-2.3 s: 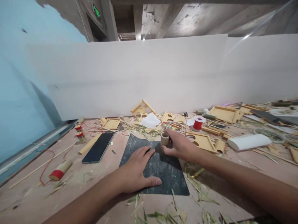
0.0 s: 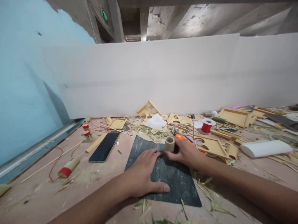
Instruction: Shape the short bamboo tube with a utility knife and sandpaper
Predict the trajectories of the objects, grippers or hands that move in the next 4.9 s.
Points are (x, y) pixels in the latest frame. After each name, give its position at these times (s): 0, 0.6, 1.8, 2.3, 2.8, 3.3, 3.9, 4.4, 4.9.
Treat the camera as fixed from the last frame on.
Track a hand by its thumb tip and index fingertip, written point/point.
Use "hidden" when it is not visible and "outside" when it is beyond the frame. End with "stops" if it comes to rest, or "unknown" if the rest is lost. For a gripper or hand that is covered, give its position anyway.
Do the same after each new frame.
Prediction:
short bamboo tube: (170, 145) (176, 137) (174, 141) (169, 154) (174, 143) (173, 145) (169, 156) (167, 167) (168, 164)
right hand: (165, 159)/(169, 156) (170, 138)/(171, 144) (171, 151)/(174, 148) (168, 162)/(171, 157) (172, 149)/(175, 147) (170, 153)/(175, 151) (168, 167)/(170, 161) (167, 180)/(166, 170) (167, 173)/(168, 164)

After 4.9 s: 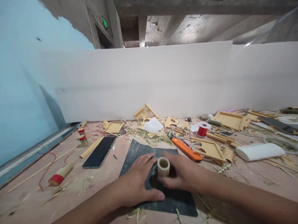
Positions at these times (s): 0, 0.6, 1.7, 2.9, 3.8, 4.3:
short bamboo tube: (163, 168) (169, 149) (173, 142) (167, 159) (166, 152) (165, 165)
left hand: (164, 201)/(157, 159) (165, 200)/(157, 159) (165, 200)/(158, 159) (168, 187)/(157, 139) (163, 196)/(154, 148) (163, 197)/(153, 150)
right hand: (163, 178)/(163, 169) (165, 161)/(170, 156) (175, 131)/(175, 153) (167, 163)/(165, 164) (164, 165)/(162, 141) (162, 180)/(158, 158)

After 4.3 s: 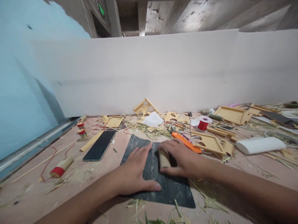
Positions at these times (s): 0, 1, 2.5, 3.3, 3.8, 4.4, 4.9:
short bamboo tube: (164, 159) (161, 169) (164, 149) (164, 149) (164, 147) (161, 163) (162, 152)
dark sandpaper sheet: (157, 171) (155, 171) (154, 169) (154, 168) (153, 168) (151, 170) (150, 167)
left hand: (162, 189)/(153, 144) (159, 190)/(150, 144) (154, 188)/(150, 145) (155, 188)/(150, 145) (155, 188)/(149, 145) (152, 188)/(148, 144) (151, 187)/(147, 146)
right hand: (161, 173)/(157, 152) (163, 175)/(153, 157) (160, 169)/(158, 156) (162, 166)/(159, 155) (162, 163)/(160, 153) (160, 172)/(158, 159) (160, 168)/(158, 157)

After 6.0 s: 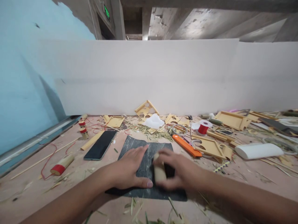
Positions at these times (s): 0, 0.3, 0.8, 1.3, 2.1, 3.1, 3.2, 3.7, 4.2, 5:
short bamboo tube: (159, 169) (166, 142) (170, 138) (165, 157) (161, 164) (167, 150) (166, 153) (166, 148) (168, 144) (164, 155)
left hand: (152, 187)/(148, 147) (151, 187)/(147, 146) (151, 186)/(146, 146) (152, 187)/(147, 146) (151, 188)/(147, 146) (152, 187)/(149, 147) (152, 188)/(148, 146) (152, 188)/(148, 147) (151, 189)/(148, 146) (156, 161)/(160, 150)
right hand: (161, 179)/(157, 164) (164, 147)/(162, 137) (176, 124)/(161, 142) (164, 167)/(160, 151) (159, 174)/(159, 160) (161, 165)/(160, 151) (162, 162)/(162, 152) (160, 170)/(156, 150) (163, 148)/(163, 138) (173, 147)/(155, 145)

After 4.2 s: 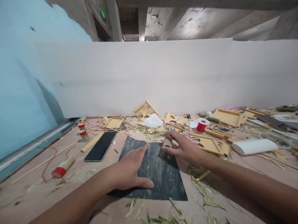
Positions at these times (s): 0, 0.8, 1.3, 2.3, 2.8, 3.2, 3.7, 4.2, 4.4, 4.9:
short bamboo tube: (167, 143) (163, 153) (164, 153) (166, 145) (158, 157) (156, 164) (152, 150) (145, 163) (149, 146) (143, 174)
dark sandpaper sheet: (150, 169) (151, 170) (150, 169) (156, 169) (163, 170) (163, 173) (158, 171) (158, 171) (157, 169) (156, 169)
left hand: (152, 187)/(148, 146) (155, 159)/(160, 149) (152, 176)/(147, 147) (132, 193)/(141, 150) (143, 194)/(146, 147) (141, 197)/(144, 147) (135, 195)/(139, 146) (133, 196)/(136, 146) (133, 197)/(136, 146) (134, 196)/(133, 148)
right hand: (163, 147)/(163, 137) (172, 145)/(155, 144) (160, 169)/(161, 153) (163, 155)/(162, 141) (155, 177)/(150, 156) (152, 179)/(147, 159) (151, 162)/(146, 147) (144, 172)/(138, 159) (144, 164)/(139, 154) (144, 185)/(133, 171)

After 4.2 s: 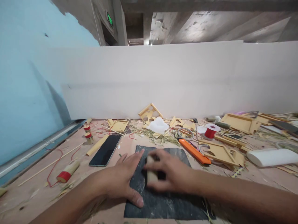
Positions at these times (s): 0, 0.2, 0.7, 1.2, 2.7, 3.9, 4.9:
short bamboo tube: (152, 170) (155, 152) (151, 184) (149, 183) (157, 141) (141, 179) (170, 159)
left hand: (140, 208)/(142, 151) (140, 209)/(141, 152) (140, 207)/(139, 153) (143, 208)/(142, 152) (143, 208)/(142, 151) (130, 209)/(135, 155) (129, 147)/(129, 148)
right hand: (152, 182)/(144, 166) (151, 172)/(145, 160) (152, 197)/(140, 180) (149, 189)/(141, 170) (154, 144)/(154, 138) (139, 191)/(139, 170) (166, 166)/(166, 154)

